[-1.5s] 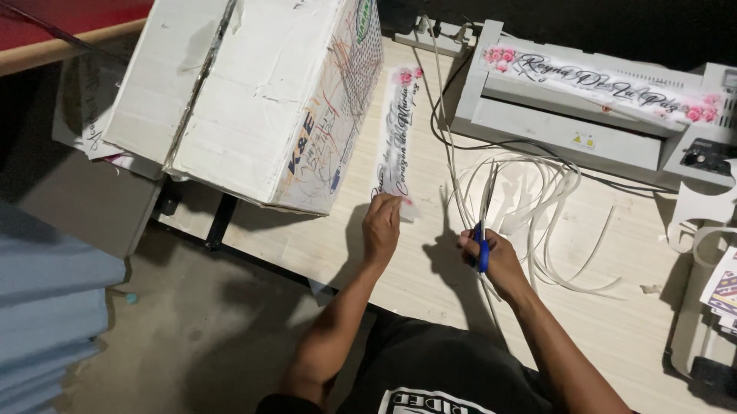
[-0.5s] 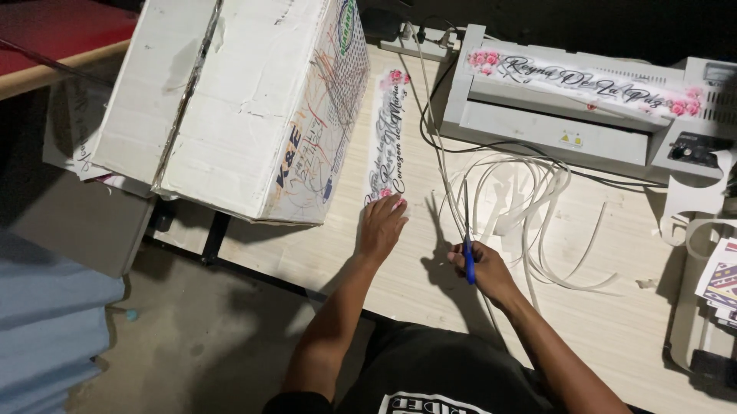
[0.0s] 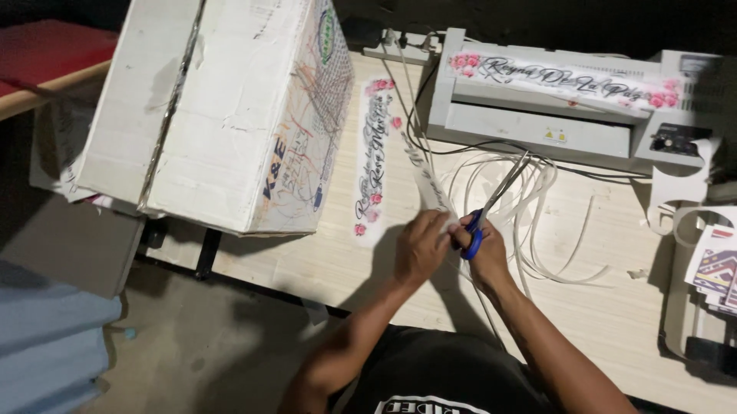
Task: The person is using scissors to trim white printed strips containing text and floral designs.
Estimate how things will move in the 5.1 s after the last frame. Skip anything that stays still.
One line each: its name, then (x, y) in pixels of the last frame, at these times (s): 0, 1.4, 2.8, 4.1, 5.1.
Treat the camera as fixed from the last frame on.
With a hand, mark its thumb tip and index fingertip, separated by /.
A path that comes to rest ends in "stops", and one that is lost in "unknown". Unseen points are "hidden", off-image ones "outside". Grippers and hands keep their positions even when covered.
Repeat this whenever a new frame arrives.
blue-handled scissors: (484, 214) (488, 248) (569, 228) (509, 248) (517, 235)
"Corazon de Maria" floral strip: (426, 182) (451, 180) (489, 191) (505, 149) (510, 161)
left hand: (449, 236)/(447, 214) (487, 182)/(483, 156) (519, 224)/(536, 197) (509, 180)/(510, 146) (513, 198)/(513, 159)
right hand: (454, 229)/(457, 225) (466, 273)/(467, 268) (528, 245)/(524, 237) (486, 270)/(487, 277) (494, 256)/(494, 263)

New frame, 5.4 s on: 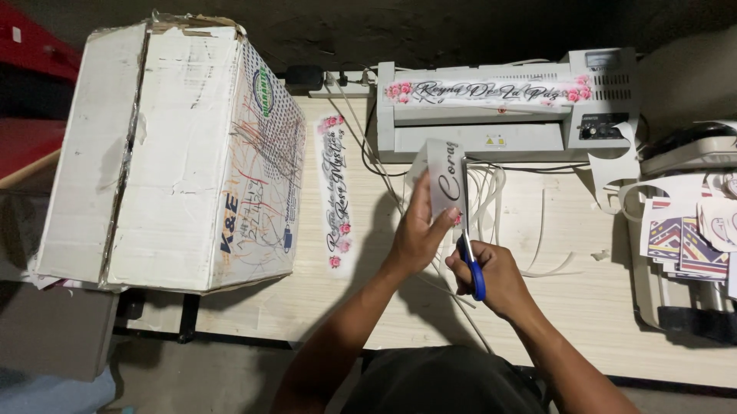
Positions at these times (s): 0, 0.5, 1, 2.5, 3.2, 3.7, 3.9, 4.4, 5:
blue-handled scissors: (466, 237) (467, 251) (472, 251) (483, 252) (477, 237) (483, 244) (483, 244) (486, 239) (488, 236)
"Corazon de Maria" floral strip: (442, 170) (446, 169) (449, 165) (464, 188) (462, 184) (464, 194) (464, 197) (471, 202) (475, 223)
left hand: (454, 208)/(436, 164) (445, 198)/(441, 145) (447, 212)/(445, 158) (451, 206)/(460, 150) (450, 183)/(458, 144) (454, 205)/(466, 148) (455, 207)/(467, 148) (461, 217)/(474, 165) (463, 199)/(478, 147)
right hand: (448, 257)/(452, 267) (445, 267)/(448, 275) (449, 265)/(451, 269) (460, 262)/(453, 253) (458, 261)/(454, 252) (464, 258)/(455, 247) (463, 258)/(454, 251) (465, 252)/(457, 237) (466, 254)/(457, 238)

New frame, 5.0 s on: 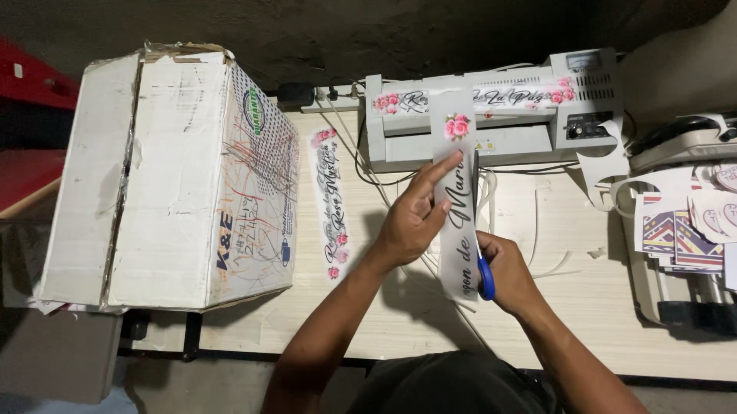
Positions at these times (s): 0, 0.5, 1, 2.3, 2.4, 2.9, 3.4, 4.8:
blue-handled scissors: (479, 241) (479, 239) (477, 243) (493, 230) (493, 236) (504, 255) (502, 257) (532, 204)
"Corazon de Maria" floral strip: (462, 230) (462, 235) (460, 239) (447, 239) (434, 237) (407, 242) (406, 249) (468, 227)
left hand: (449, 207)/(459, 156) (450, 214)/(458, 163) (443, 194)/(452, 142) (443, 213)/(460, 176) (431, 216)/(461, 189) (404, 214)/(449, 202) (410, 232)/(464, 225) (458, 231)/(459, 207)
right hand: (459, 260)/(449, 245) (456, 262)/(452, 246) (456, 265)/(449, 250) (473, 258)/(476, 255) (480, 271)/(482, 260) (493, 290)/(496, 280) (497, 294)/(504, 290) (488, 230)/(496, 225)

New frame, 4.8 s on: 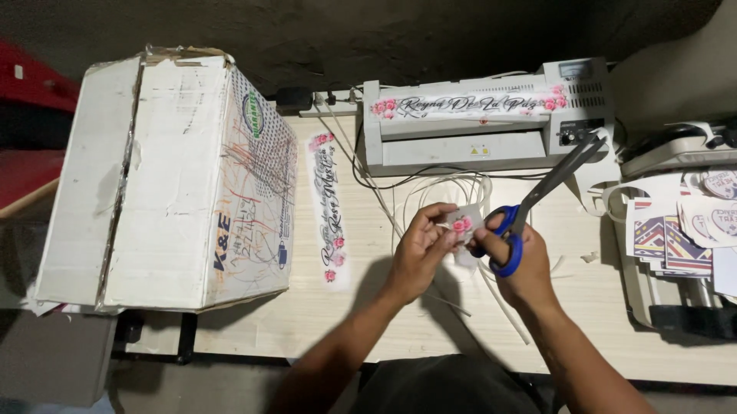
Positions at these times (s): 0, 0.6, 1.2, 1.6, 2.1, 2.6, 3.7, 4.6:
blue-handled scissors: (525, 207) (459, 265) (462, 259) (464, 259) (467, 249) (472, 255) stops
"Corazon de Maria" floral strip: (463, 230) (433, 171) (428, 170) (438, 161) (444, 174) (448, 184) (448, 194) (448, 208)
left hand: (454, 234)/(454, 210) (437, 210)/(435, 170) (439, 213)/(438, 173) (443, 217)/(436, 166) (450, 230)/(445, 181) (435, 209)/(441, 182) (442, 223)/(449, 174) (443, 213)/(447, 165)
right hand: (483, 233)/(490, 227) (443, 296)/(448, 295) (445, 287)/(449, 292) (446, 284)/(451, 291) (448, 274)/(453, 284) (451, 276)/(455, 283) (456, 280)/(454, 272) (447, 283)/(444, 271)

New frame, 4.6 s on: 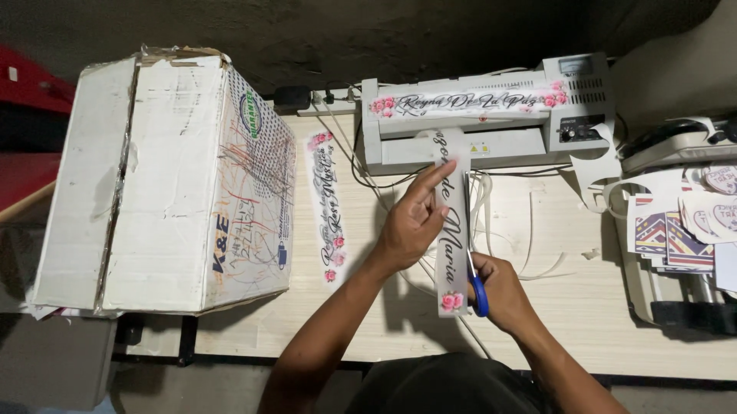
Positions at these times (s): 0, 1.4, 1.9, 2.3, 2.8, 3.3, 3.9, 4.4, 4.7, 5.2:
blue-handled scissors: (471, 255) (476, 250) (475, 250) (478, 251) (480, 249) (482, 237) (502, 218) (524, 199) (564, 138) (578, 61)
"Corazon de Maria" floral strip: (451, 207) (461, 224) (459, 229) (460, 234) (463, 237) (465, 244) (454, 217) (430, 183) (449, 148) (473, 97)
left hand: (446, 212)/(451, 163) (453, 215)/(453, 162) (449, 223)/(448, 172) (453, 222)/(452, 177) (453, 215)/(456, 168) (457, 225)/(460, 181) (443, 205)/(436, 157) (384, 154)/(358, 118) (378, 147)/(365, 121) (404, 120)/(399, 102)
right hand: (450, 282)/(447, 270) (454, 277)/(449, 264) (458, 269)/(450, 261) (460, 269)/(452, 262) (458, 267)/(450, 256) (462, 259)/(456, 250) (481, 255)/(468, 240) (498, 233)/(499, 224) (540, 172)/(538, 165) (556, 86)/(562, 80)

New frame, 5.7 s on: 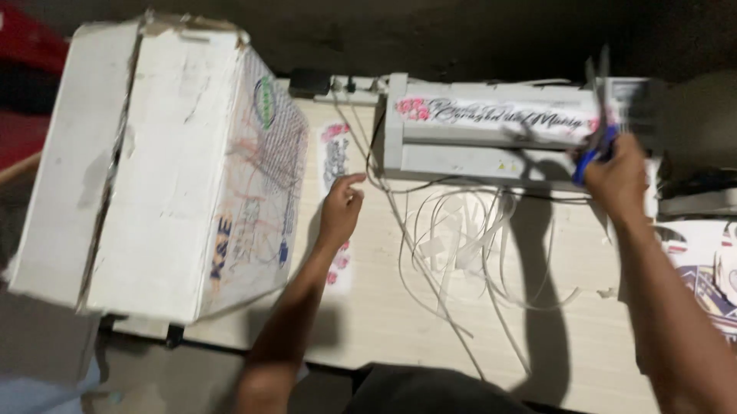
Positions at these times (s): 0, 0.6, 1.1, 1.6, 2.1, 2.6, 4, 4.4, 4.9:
blue-handled scissors: (601, 124) (426, 271) (421, 282) (422, 286) (437, 268) (556, 239) (505, 281) (478, 289) (481, 289)
"Rosa Mystica" floral strip: (340, 173) (340, 173) (340, 173) (338, 190) (411, 234) (458, 268) (438, 219) (426, 213) (430, 214)
left hand: (361, 192)/(364, 177) (333, 282)/(321, 259) (340, 276)/(331, 258) (333, 269)/(324, 254) (405, 321)/(403, 294) (358, 329)/(381, 331) (474, 243)/(474, 233) (463, 234)/(464, 221) (466, 238)/(466, 221)
right hand: (573, 152)/(595, 145) (422, 297)/(424, 285) (417, 309)/(418, 297) (414, 311)/(417, 303) (439, 270)/(418, 279) (525, 239)/(526, 231) (485, 296)/(479, 289) (454, 316)/(456, 313) (459, 315)/(460, 316)

